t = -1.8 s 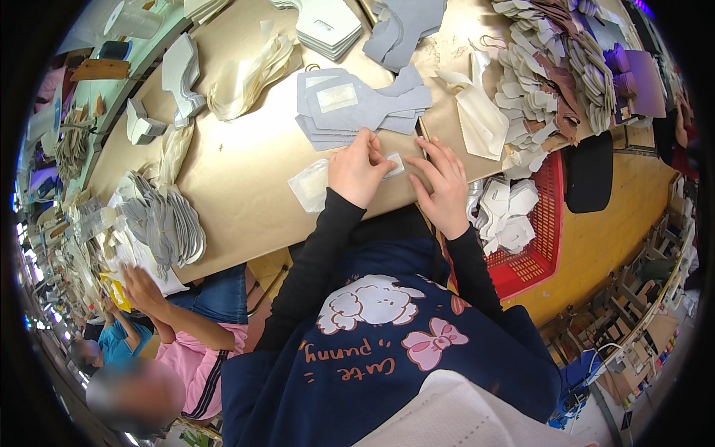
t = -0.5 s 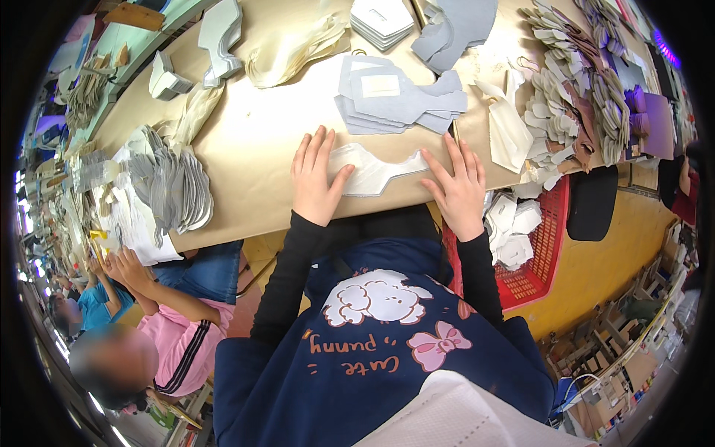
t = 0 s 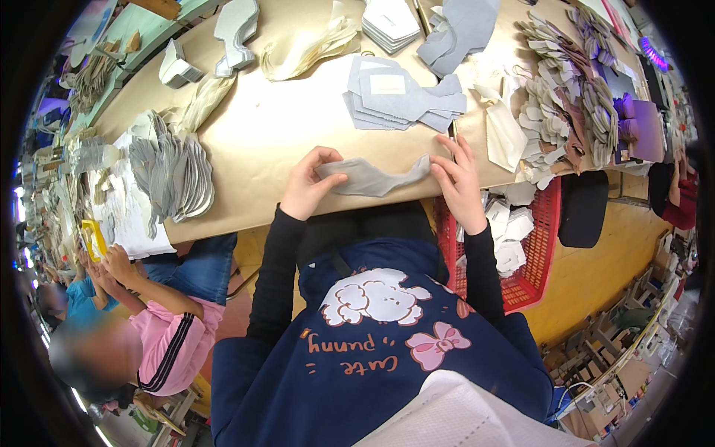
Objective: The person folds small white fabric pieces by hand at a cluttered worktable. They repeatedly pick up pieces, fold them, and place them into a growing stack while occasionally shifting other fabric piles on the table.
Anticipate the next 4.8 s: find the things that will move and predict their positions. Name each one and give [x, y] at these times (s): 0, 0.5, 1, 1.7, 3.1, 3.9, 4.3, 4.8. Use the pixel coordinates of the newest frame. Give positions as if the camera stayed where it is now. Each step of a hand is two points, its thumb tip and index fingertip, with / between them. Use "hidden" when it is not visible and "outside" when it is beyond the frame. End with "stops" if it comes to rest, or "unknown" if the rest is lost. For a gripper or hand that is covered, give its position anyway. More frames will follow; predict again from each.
light grey shaped fabric piece with patch: [369, 179] [358, 208] [363, 195] [367, 184] [367, 179] [364, 174] [418, 210] [341, 167]
left hand: [344, 179]/[338, 159] [320, 204]/[311, 160] [313, 172]/[323, 157] [358, 201]/[341, 156] [365, 197]/[368, 187] [385, 209]/[386, 199] [423, 241]/[418, 232] [356, 191]/[366, 189]
right hand: [434, 167]/[430, 153] [439, 165]/[418, 175] [433, 167]/[415, 175] [442, 165]/[421, 169] [416, 177]/[408, 186] [452, 153]/[430, 154] [455, 161]/[435, 181] [548, 150]/[508, 161]

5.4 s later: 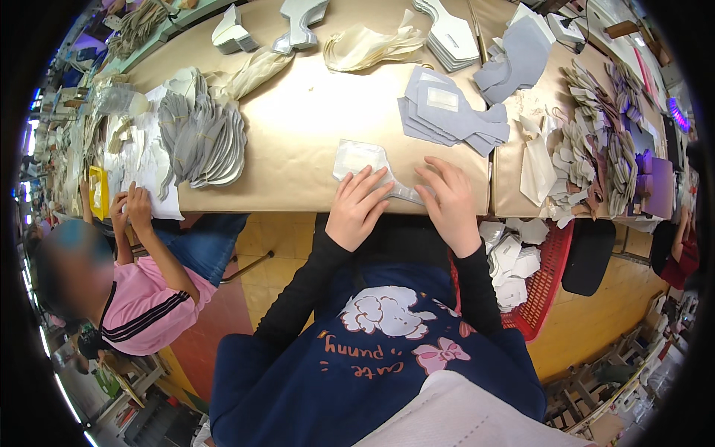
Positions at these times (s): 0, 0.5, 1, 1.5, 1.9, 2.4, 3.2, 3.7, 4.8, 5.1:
light grey shaped fabric piece with patch: [369, 165] [368, 167] [432, 204] [436, 208] [437, 219] [435, 255] [439, 242] [425, 245] [422, 216] [433, 198]
left hand: [383, 202]/[388, 182] [399, 210]/[407, 186] [431, 191]/[423, 193] [433, 200]/[424, 208] [439, 206]/[427, 211] [450, 245]/[438, 242] [451, 239]/[451, 223] [435, 237]/[428, 232] [396, 221]/[414, 147] [385, 157]/[399, 156]
right hand: [424, 187]/[423, 167] [423, 215]/[424, 196] [453, 205]/[439, 199] [444, 195]/[445, 216] [452, 196]/[444, 213] [469, 196]/[452, 203] [482, 191]/[469, 195] [462, 194]/[461, 199] [453, 208]/[451, 183] [469, 197]/[468, 180]

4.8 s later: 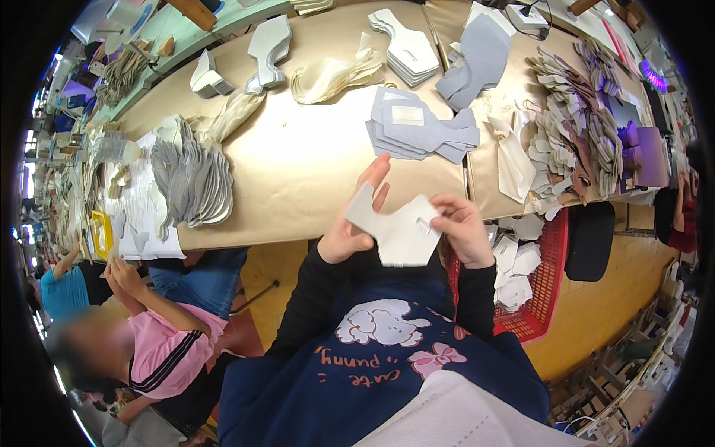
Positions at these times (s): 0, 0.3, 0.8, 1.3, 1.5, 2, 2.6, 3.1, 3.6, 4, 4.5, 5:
light grey shaped fabric piece with patch: [400, 232] [412, 212] [460, 178] [447, 219] [433, 199] [433, 180] stops
bunch of glossy cream backing sheets: [335, 76] [335, 76] [335, 76] [335, 76] [335, 76] [335, 76] [335, 76] [335, 76] [343, 75] [326, 53] [332, 41] [332, 41]
thick stack of cream shaped pieces: [313, 6] [313, 6] [313, 6] [313, 6] [313, 6] [313, 6] [313, 6] [313, 6] [313, 6] [313, 6] outside outside
left hand: [369, 241]/[382, 168] [359, 181]/[375, 177] [469, 254]/[481, 216] outside outside outside outside [307, 150]/[332, 97] [324, 79]/[294, 65] [292, 65]/[285, 55] [321, 9]/outside [314, 6]/outside
right hand: [431, 220]/[427, 196] [448, 206]/[445, 189] [533, 189]/[491, 169] [499, 227]/[503, 218] [486, 205]/[488, 193] [470, 191]/[470, 183] [377, 215]/[371, 211] [379, 202]/[374, 197] [373, 205]/[369, 202] [369, 208]/[365, 204] [368, 214]/[364, 209] [369, 217]/[364, 211]

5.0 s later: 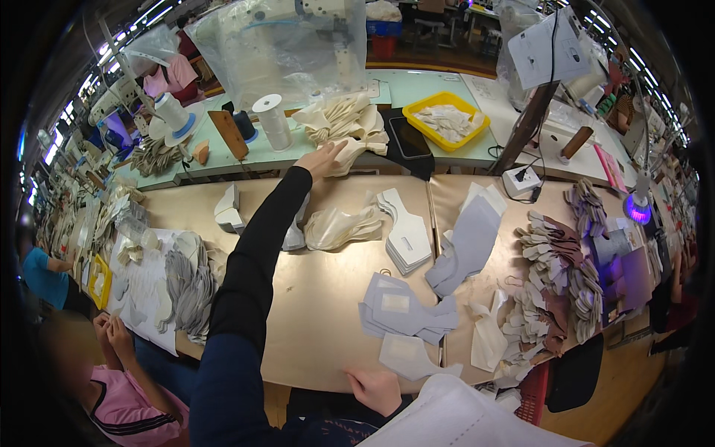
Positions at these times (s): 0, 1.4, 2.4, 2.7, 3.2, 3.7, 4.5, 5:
thick stack of cream shaped pieces: [345, 155] [344, 156] [342, 160] [342, 163] [342, 170] [326, 166] [338, 163] [338, 163]
thin stack of beige shaped pieces: hidden hidden hidden hidden hidden [358, 171] [382, 303] [276, 319]
left hand: [334, 163]/[343, 142] [330, 148]/[335, 142] [349, 183]/[352, 179] [330, 153]/[337, 149] [342, 137]/[344, 156] [355, 164]/[363, 150] [367, 368]/[352, 306] [259, 327]/[248, 306]
right hand: [351, 376]/[347, 371] [351, 377]/[348, 371] [369, 153]/[359, 154] [344, 167]/[342, 168] [353, 176]/[354, 179] [367, 177]/[370, 184] [367, 321]/[372, 278] [417, 367]/[413, 352]

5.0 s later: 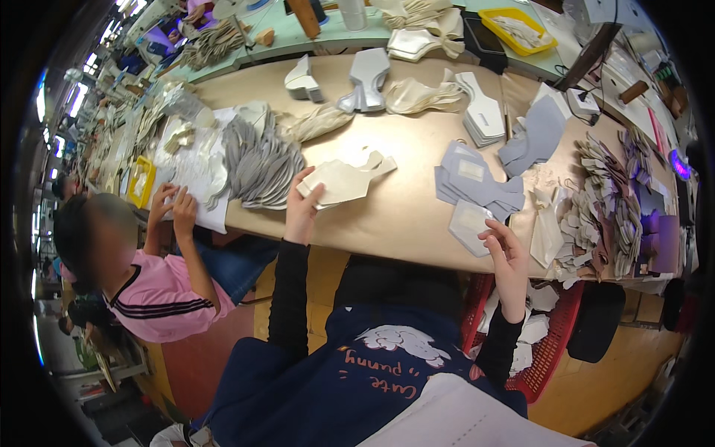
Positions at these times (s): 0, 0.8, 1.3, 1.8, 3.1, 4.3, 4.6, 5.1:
light grey shaped fabric piece with patch: [471, 227] [463, 232] [450, 168] [453, 129] stops
thick stack of cream shaped pieces: [417, 45] [417, 45] [417, 45] [417, 45] [417, 45] [427, 57] [425, 41] outside
thin stack of beige shaped pieces: [344, 181] [342, 179] [349, 182] [352, 185] [408, 176] [424, 43] hidden hidden
left hand: [326, 187]/[315, 168] [318, 185]/[303, 172] [323, 186]/[312, 175] [322, 188]/[317, 185] [398, 175]/[405, 161] [398, 130]/[413, 130] stops
right hand: [488, 236]/[485, 222] [471, 251]/[485, 227] [472, 182]/[473, 155] [475, 187]/[486, 167] [427, 190]/[423, 160] [457, 59]/[462, 51] [453, 37]/[467, 37] outside

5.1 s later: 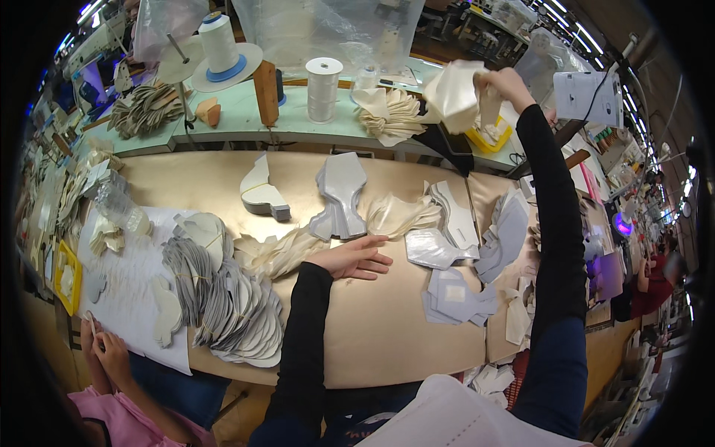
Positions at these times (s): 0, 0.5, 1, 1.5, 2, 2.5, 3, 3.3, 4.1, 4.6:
thick stack of cream shaped pieces: [458, 96] [452, 120] [451, 58] [422, 111] [414, 120] [438, 102] [424, 106] stops
fanned bundle of cream sheets: [390, 114] [390, 114] [390, 114] [390, 114] [390, 114] [390, 114] [390, 114] [375, 101] [399, 88] [425, 238]
right hand: [479, 82]/[486, 89] [475, 122]/[477, 127] [467, 68]/[461, 73] [436, 108]/[445, 109] [433, 104]/[424, 96] [469, 88]/[466, 87] [390, 132]/[385, 108] [376, 125]/[368, 108] [427, 82]/[426, 68] [451, 311]/[463, 283]

